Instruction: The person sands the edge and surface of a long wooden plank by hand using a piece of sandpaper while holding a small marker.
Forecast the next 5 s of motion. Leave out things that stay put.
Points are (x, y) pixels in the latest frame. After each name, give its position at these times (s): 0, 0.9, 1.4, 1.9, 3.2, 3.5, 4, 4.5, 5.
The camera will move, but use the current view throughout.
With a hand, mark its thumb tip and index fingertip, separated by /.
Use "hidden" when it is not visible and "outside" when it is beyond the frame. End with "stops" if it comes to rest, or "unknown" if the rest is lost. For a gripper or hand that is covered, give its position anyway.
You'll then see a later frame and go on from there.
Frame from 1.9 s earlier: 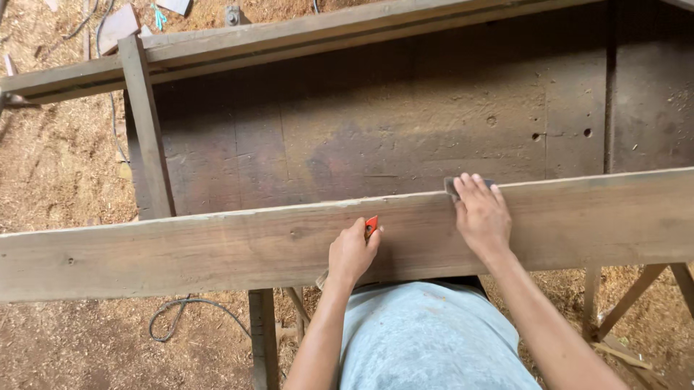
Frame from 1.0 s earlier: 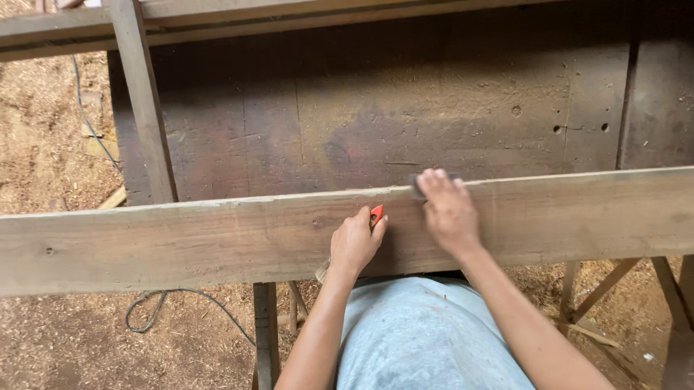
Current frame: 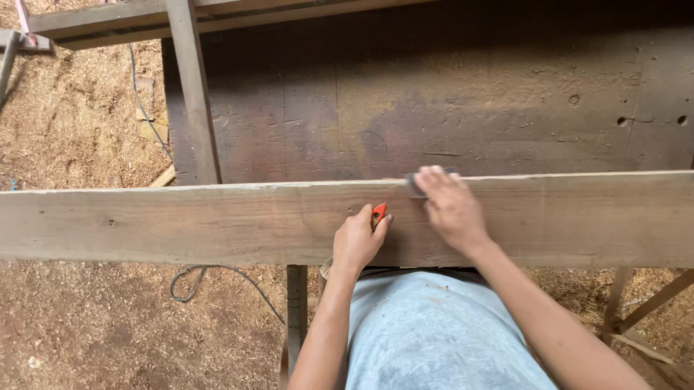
dark sandpaper piece: (423, 183) (376, 180) (355, 182) (331, 178) (320, 184) (336, 179) (340, 183) (346, 185) (425, 180)
small brush with orange-red handle: (370, 224) (352, 219) (325, 230) (310, 229) (306, 229) (319, 229) (345, 237) (344, 239) (369, 235)
long wooden plank: (320, 224) (320, 224) (320, 224) (320, 224) (320, 224) (320, 224) (313, 226) (315, 226) (334, 223)
left hand: (391, 217)/(372, 224) (369, 217)/(355, 221) (341, 219)/(328, 225) (327, 219)/(315, 225) (317, 222)/(305, 225) (332, 220)/(319, 226) (355, 237)/(346, 232) (352, 236)/(344, 235) (382, 230)/(372, 227)
right hand: (432, 196)/(422, 174) (394, 200)/(383, 177) (364, 198)/(352, 177) (339, 196)/(330, 175) (306, 198)/(309, 172) (325, 198)/(327, 173) (335, 201)/(326, 171) (336, 206)/(330, 177) (412, 196)/(403, 165)

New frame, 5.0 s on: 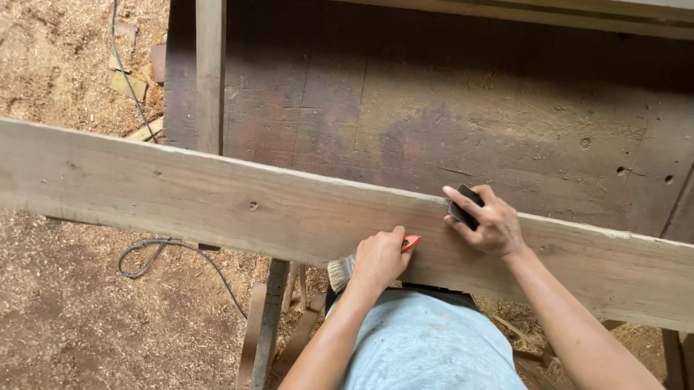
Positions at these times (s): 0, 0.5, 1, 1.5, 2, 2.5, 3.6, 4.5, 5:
dark sandpaper piece: (465, 207) (403, 187) (428, 203) (453, 207) (454, 225) (439, 222) (480, 229) (479, 242) (508, 249)
small brush with orange-red handle: (395, 249) (392, 259) (420, 267) (448, 262) (392, 262) (376, 256) (396, 253) (399, 253) (414, 257)
long wooden plank: (347, 226) (349, 225) (357, 231) (371, 235) (351, 245) stops
left hand: (409, 247)/(398, 242) (407, 260)/(393, 255) (435, 269)/(420, 265) (464, 264)/(452, 262) (420, 267)/(395, 260) (403, 261)/(380, 248) (414, 253)/(398, 248) (417, 255)/(399, 250) (431, 260)/(414, 253)
right hand: (446, 220)/(446, 187) (387, 202)/(387, 177) (414, 216)/(412, 193) (439, 223)/(437, 198) (450, 237)/(441, 210) (444, 233)/(432, 205) (472, 243)/(462, 218) (471, 257)/(462, 237) (496, 260)/(492, 239)

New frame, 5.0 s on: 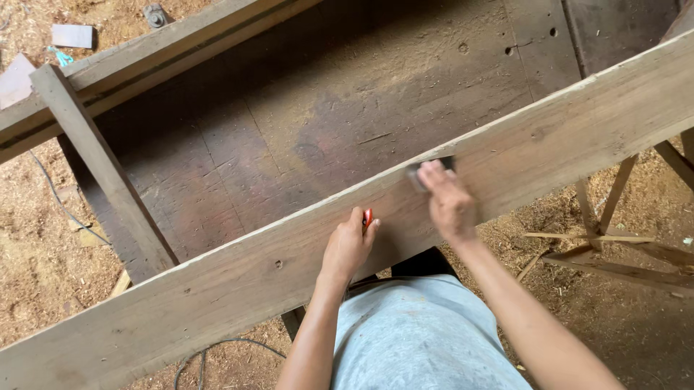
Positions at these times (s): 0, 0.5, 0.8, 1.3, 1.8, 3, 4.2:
dark sandpaper piece: (432, 172) (396, 202) (423, 174) (390, 198) (416, 181) (385, 198) (423, 164)
small brush with orange-red handle: (363, 229) (369, 227) (355, 234) (368, 228) (360, 233) (357, 229) (345, 238)
left hand: (377, 222)/(362, 225) (382, 223)/(369, 225) (371, 226)/(358, 229) (380, 222)/(370, 220) (376, 227)/(360, 229) (373, 222)/(358, 224) (360, 230)/(346, 233)
right hand: (430, 187)/(414, 173) (415, 208)/(398, 201) (423, 190)/(410, 180) (408, 205)/(392, 194) (407, 202)/(394, 191) (405, 196)/(390, 189) (419, 189)/(401, 182)

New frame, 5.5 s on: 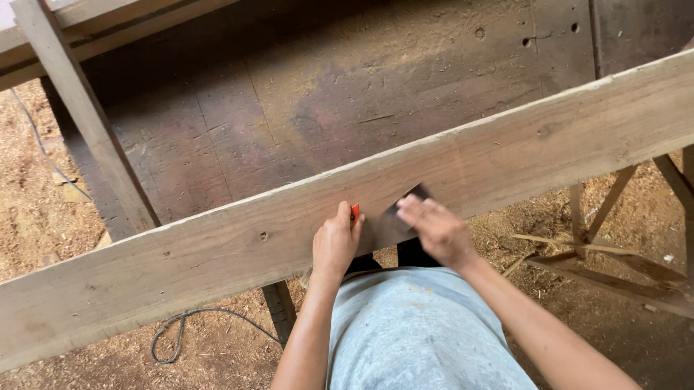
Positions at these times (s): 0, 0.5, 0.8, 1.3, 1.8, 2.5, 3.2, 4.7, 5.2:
dark sandpaper piece: (407, 208) (432, 191) (432, 200) (406, 225) (413, 215) (445, 216) (452, 215) (447, 215) (431, 225)
small brush with orange-red handle: (348, 223) (350, 223) (352, 225) (353, 226) (355, 223) (363, 219) (372, 229) (369, 223) (367, 225)
left hand: (363, 216)/(347, 217) (365, 216)/(349, 218) (367, 218)/(353, 219) (369, 220)/(354, 220) (368, 214)/(354, 217) (372, 208)/(361, 209) (383, 216)/(371, 218) (380, 212)/(367, 215) (376, 212)/(363, 213)
right hand: (423, 208)/(403, 203) (424, 210)/(411, 201) (419, 221)/(411, 209) (409, 230)/(403, 221) (413, 233)/(404, 207) (446, 229)/(428, 206) (447, 224)/(448, 207) (451, 219)/(452, 208) (431, 224)/(427, 214)

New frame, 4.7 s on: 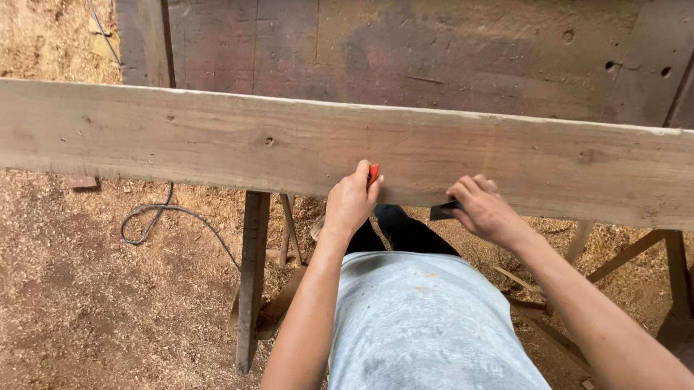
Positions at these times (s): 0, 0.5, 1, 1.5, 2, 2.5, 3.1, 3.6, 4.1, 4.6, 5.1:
dark sandpaper piece: (445, 211) (425, 212) (420, 204) (435, 218) (443, 225) (433, 229) (454, 230) (421, 226) (455, 223) (423, 222) (408, 219)
small brush with orange-red handle: (365, 184) (363, 186) (372, 190) (378, 192) (382, 189) (380, 191) (381, 192) (377, 194) (374, 194) (375, 193) (372, 188)
left hand: (381, 177)/(367, 176) (377, 176)/(364, 173) (389, 190)/(374, 184) (394, 200)/(378, 190) (396, 198)/(382, 189) (397, 198)/(384, 189) (397, 201)/(381, 192) (394, 200)/(380, 192) (387, 206)/(374, 195) (391, 202)/(377, 193) (389, 196)/(375, 186)
right hand: (447, 216)/(453, 206) (426, 212)/(426, 200) (423, 202)/(442, 195) (427, 218)/(441, 221) (440, 215)/(428, 221) (439, 221)/(442, 227) (437, 225)/(435, 234) (428, 217)/(421, 225) (430, 215)/(425, 217) (424, 218)/(421, 218) (408, 214)/(409, 220)

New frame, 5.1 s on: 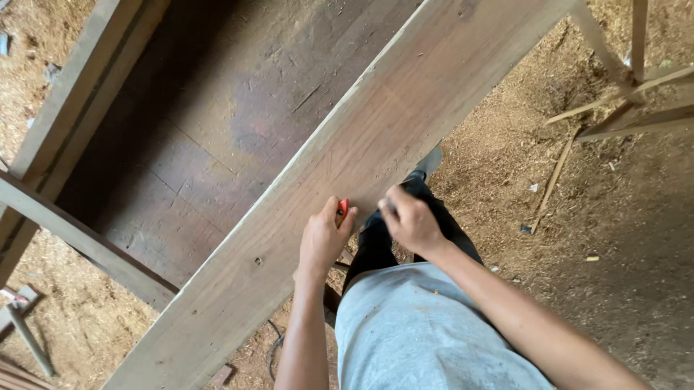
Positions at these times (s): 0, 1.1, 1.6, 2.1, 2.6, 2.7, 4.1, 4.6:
dark sandpaper piece: (389, 205) (399, 177) (364, 188) (341, 144) (342, 187) (328, 166) (365, 88) (395, 115)
small brush with orange-red handle: (338, 217) (342, 221) (336, 226) (341, 234) (358, 235) (355, 235) (360, 201) (358, 193)
left hand: (356, 209)/(341, 212) (357, 207)/(344, 213) (349, 210)/(338, 218) (340, 216)/(335, 227) (347, 221)/(339, 229) (343, 222)/(336, 230) (363, 169)/(354, 191) (354, 173)/(356, 186)
right hand: (385, 202)/(392, 204) (376, 189)/(385, 193) (379, 196)/(354, 195) (360, 176)/(334, 178) (366, 182)/(346, 198) (361, 174)/(341, 190) (407, 111)/(378, 117) (427, 103)/(398, 123)

